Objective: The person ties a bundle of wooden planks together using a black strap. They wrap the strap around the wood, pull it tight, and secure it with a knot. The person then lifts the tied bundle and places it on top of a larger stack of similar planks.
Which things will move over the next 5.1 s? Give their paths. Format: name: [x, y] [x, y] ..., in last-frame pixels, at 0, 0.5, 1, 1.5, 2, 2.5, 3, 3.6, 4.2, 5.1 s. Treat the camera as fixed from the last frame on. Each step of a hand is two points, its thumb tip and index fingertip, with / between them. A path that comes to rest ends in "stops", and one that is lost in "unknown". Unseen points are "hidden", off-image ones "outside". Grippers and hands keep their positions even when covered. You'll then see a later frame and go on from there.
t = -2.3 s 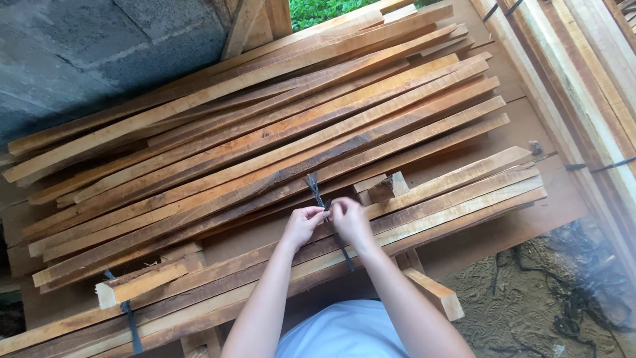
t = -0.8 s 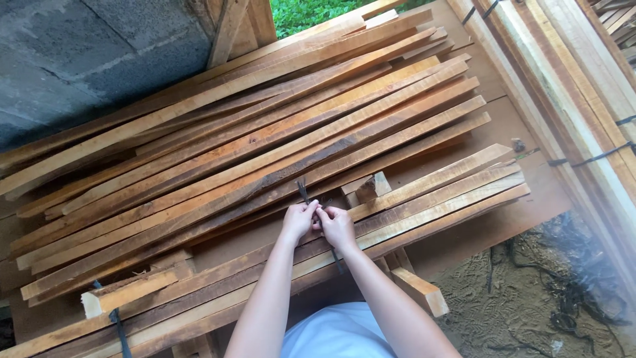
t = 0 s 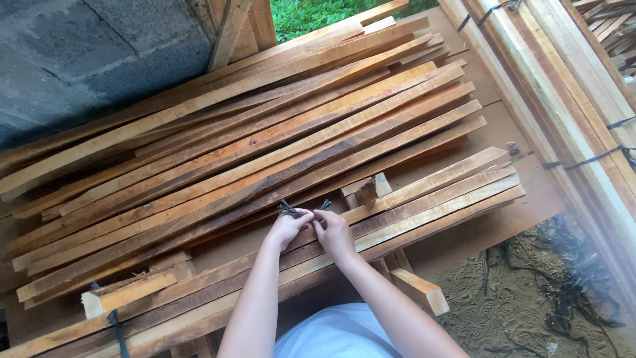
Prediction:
right hand: [316, 221]/[314, 214] [318, 219]/[322, 223] [318, 227]/[314, 225] [313, 219]/[311, 218] [312, 237]/[313, 240] [313, 236]/[315, 239] [313, 236]/[315, 238] [313, 233]/[316, 237] [318, 234]/[318, 245] [316, 238]/[318, 239]

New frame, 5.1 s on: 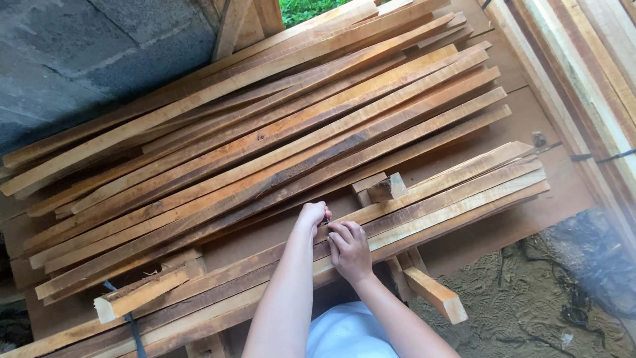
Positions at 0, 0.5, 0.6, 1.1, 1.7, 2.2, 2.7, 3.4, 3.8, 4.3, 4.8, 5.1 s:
black strap: [327, 222] [326, 215] [326, 214] [324, 211] [326, 220] [318, 209] [317, 210] [329, 211] [331, 217] [332, 220] [328, 212] [329, 211]
left hand: [323, 205]/[329, 210] [330, 217]/[332, 221] [328, 214]/[330, 221] [319, 198]/[326, 201] [320, 204]/[323, 204] [312, 198]/[321, 205] [311, 198]/[320, 203] [316, 219]/[330, 203] [319, 215]/[325, 211] [325, 218]/[326, 213] stops
right hand: [326, 235]/[328, 236] [326, 234]/[327, 235] [326, 234]/[327, 235] [326, 232]/[327, 233] [330, 237]/[328, 236] [321, 213]/[320, 216] [318, 211]/[323, 209] [322, 213]/[327, 224] [327, 216]/[325, 219] [324, 215]/[328, 213] [325, 221]/[324, 217] [325, 219]/[322, 216]

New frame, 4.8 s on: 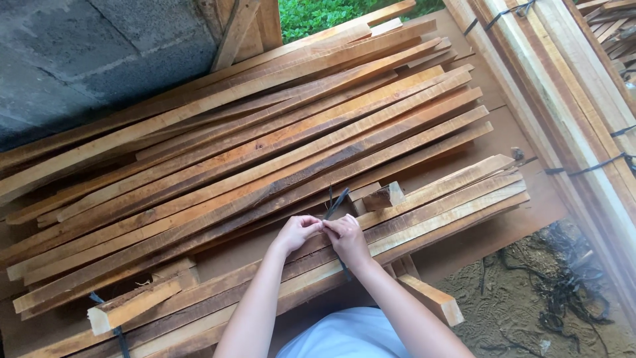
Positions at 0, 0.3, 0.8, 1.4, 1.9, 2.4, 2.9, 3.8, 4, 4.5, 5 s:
black strap: [326, 221] [326, 220] [329, 220] [329, 229] [328, 229] [328, 229] [330, 235] [326, 228] [327, 230] [340, 263] [340, 263]
left hand: [323, 228]/[324, 227] [322, 227]/[324, 227] [322, 226]/[324, 225] [326, 228]/[327, 226] [326, 226]/[327, 225] [325, 226]/[326, 225] [324, 227]/[325, 229] [324, 220]/[322, 222] [323, 217]/[323, 221] [279, 265]/[264, 252] [279, 283]/[265, 268]
right hand: [324, 229]/[323, 225] [324, 226]/[321, 224] [327, 226]/[323, 223] [331, 231]/[334, 233] [324, 232]/[330, 234] [329, 229]/[334, 229] [333, 244]/[338, 248] [326, 238]/[334, 243] [326, 240]/[334, 243] [285, 259]/[296, 240] [283, 280]/[298, 252]

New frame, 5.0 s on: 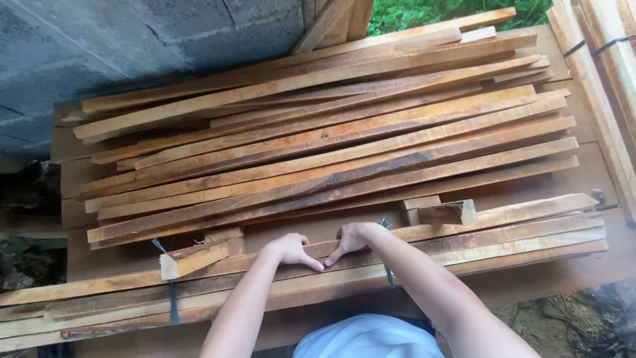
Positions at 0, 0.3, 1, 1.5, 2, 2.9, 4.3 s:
bundle of wooden planks: [293, 274] [294, 276] [300, 295] [293, 290] [287, 290] [287, 271] [292, 270]
black strap: [388, 268] [388, 271] [404, 282] [397, 288] [386, 270] [392, 263] [395, 263]
left hand: [320, 271]/[307, 254] [321, 274]/[307, 252] [320, 301]/[304, 262] [239, 342]/[271, 329] [251, 324]/[277, 311] [335, 288]/[334, 285] [320, 277]/[322, 237]
right hand: [326, 269]/[340, 247] [327, 274]/[342, 247] [336, 301]/[346, 257] [338, 305]/[344, 260] [337, 309]/[337, 273] [334, 277]/[330, 241] [338, 279]/[335, 239]

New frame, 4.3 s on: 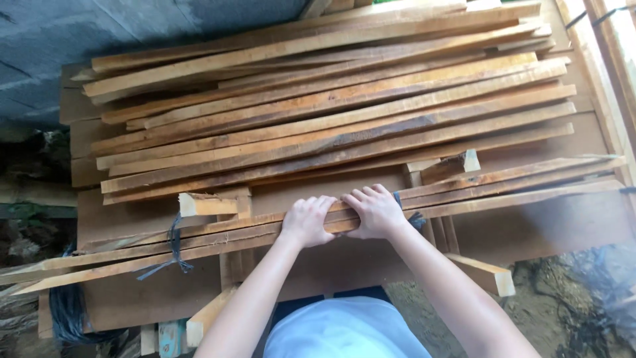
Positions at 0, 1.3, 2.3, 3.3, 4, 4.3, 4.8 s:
bundle of wooden planks: [303, 227] [297, 241] [316, 228] [303, 238] [305, 225] [301, 232] [309, 232]
black strap: [405, 213] [402, 208] [400, 202] [394, 220] [395, 213] [395, 219] [402, 212]
left hand: [330, 235]/[332, 196] [212, 274]/[234, 244] [222, 260]/[234, 250] [370, 216]/[377, 213] [374, 211]/[383, 207] [329, 233]/[344, 222] [210, 237]/[236, 238]
right hand: [348, 233]/[346, 195] [227, 256]/[225, 234] [227, 239]/[238, 224] [362, 199]/[371, 202] [364, 197]/[377, 201] [348, 205]/[355, 206] [245, 238]/[267, 224]

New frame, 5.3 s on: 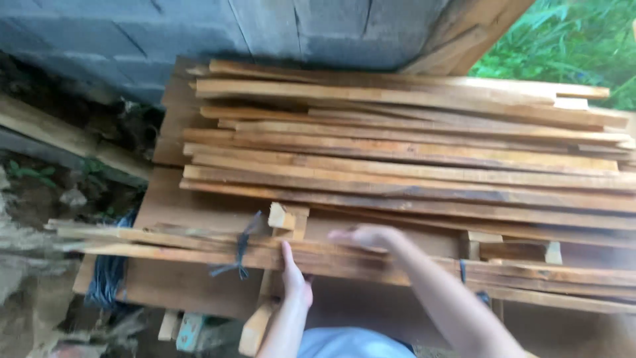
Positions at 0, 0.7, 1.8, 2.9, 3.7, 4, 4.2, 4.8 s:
bundle of wooden planks: [363, 266] [351, 275] [354, 269] [362, 281] [388, 288] [372, 284] [372, 285] [350, 281]
black strap: [464, 273] [458, 275] [454, 274] [450, 300] [465, 307] [463, 297] [466, 291] [447, 295]
left hand: [283, 247]/[295, 248] [340, 273]/[340, 279] [317, 271]/[334, 270] [468, 279]/[438, 270] [480, 285]/[452, 280] [450, 266]/[427, 264] [415, 264]/[385, 264] [307, 301]/[323, 323]
right hand: [334, 239]/[346, 243] [366, 252]/[387, 252] [363, 245]/[380, 251] [466, 327]/[442, 321] [522, 322]/[484, 313] [499, 313]/[466, 304] [470, 315]/[436, 303] [378, 290]/[372, 307]

